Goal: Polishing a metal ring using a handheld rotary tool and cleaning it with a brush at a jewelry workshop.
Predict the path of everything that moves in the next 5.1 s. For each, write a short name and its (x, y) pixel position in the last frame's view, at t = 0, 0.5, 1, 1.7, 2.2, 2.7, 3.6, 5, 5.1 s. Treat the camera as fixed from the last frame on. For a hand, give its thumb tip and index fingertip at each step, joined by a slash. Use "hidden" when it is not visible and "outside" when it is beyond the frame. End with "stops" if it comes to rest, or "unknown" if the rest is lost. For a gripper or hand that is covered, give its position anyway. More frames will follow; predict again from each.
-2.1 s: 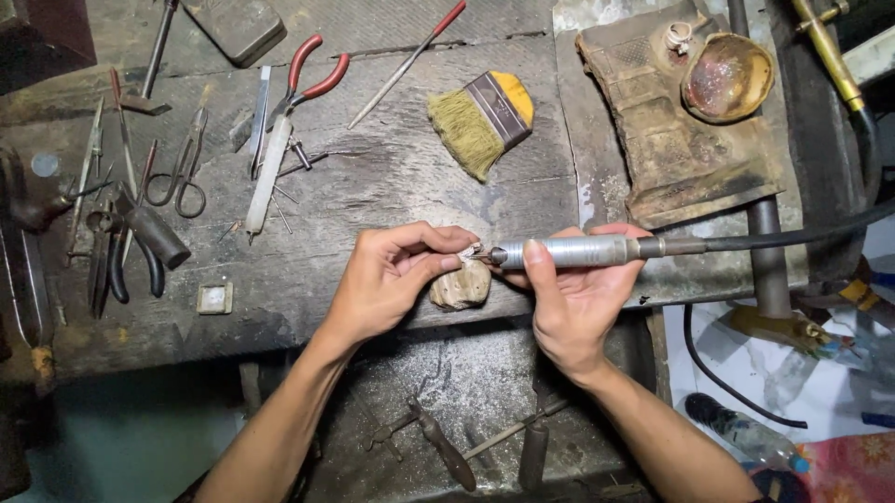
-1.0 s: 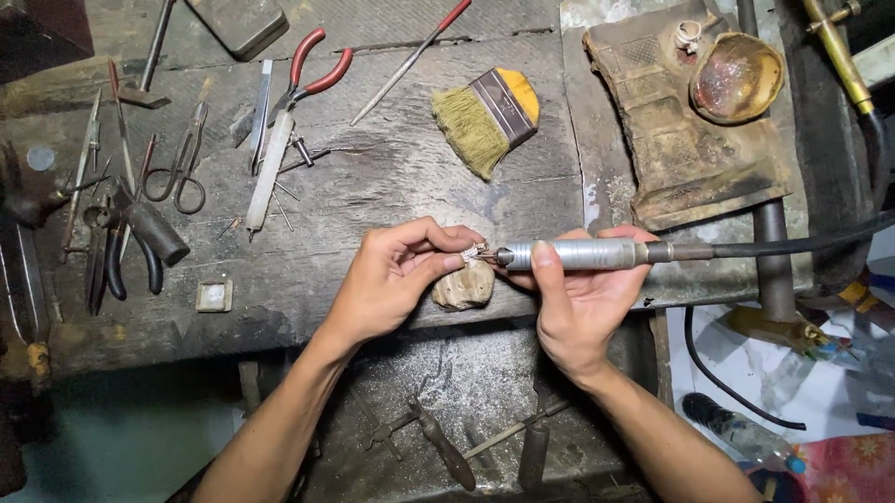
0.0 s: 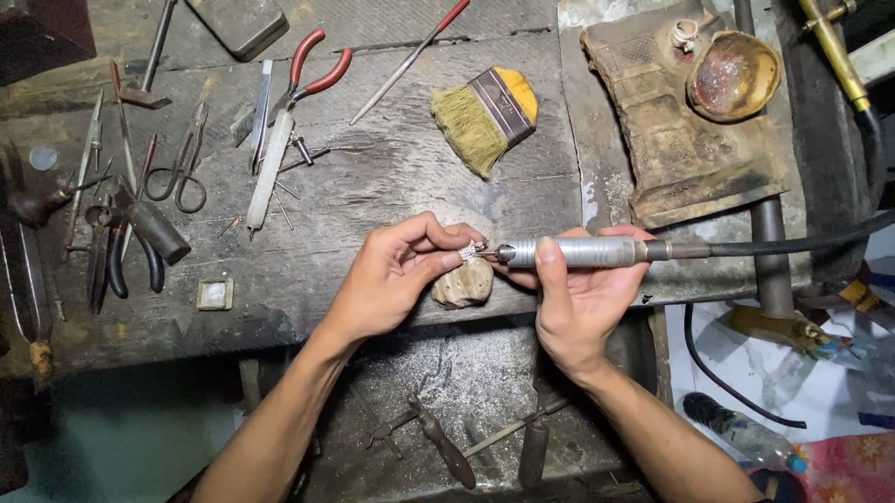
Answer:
left hand: (461, 257)/(464, 248) (461, 258)/(464, 250) (462, 257)/(463, 250) (470, 264)/(465, 240) (466, 262)/(474, 242) (466, 264)/(469, 240) (465, 264)/(470, 242) (480, 270)/(470, 242) (479, 270)/(472, 243)
right hand: (542, 240)/(605, 227) (539, 239)/(602, 226) (549, 242)/(606, 231) (548, 243)/(604, 231) (551, 243)/(603, 231) (549, 244)/(602, 230) (549, 243)/(606, 234) stops

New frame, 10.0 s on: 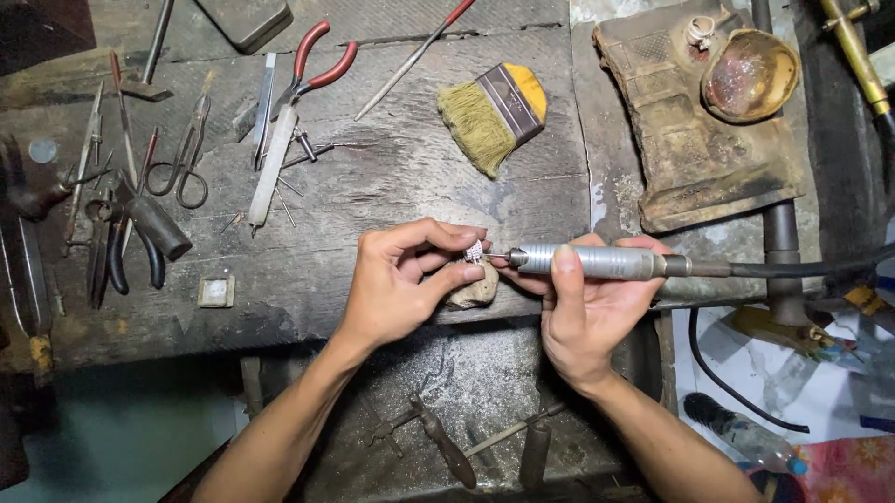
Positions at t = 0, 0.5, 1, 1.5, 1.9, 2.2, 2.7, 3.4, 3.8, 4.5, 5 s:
right hand: (565, 249)/(621, 245) (575, 243)/(619, 235) (575, 240)/(621, 232) (584, 249)/(631, 243) (573, 242)/(625, 239) (571, 243)/(626, 241) (565, 245)/(620, 240) (579, 242)/(624, 234) (580, 245)/(629, 237) (580, 243)/(629, 237) (566, 243)/(617, 235)

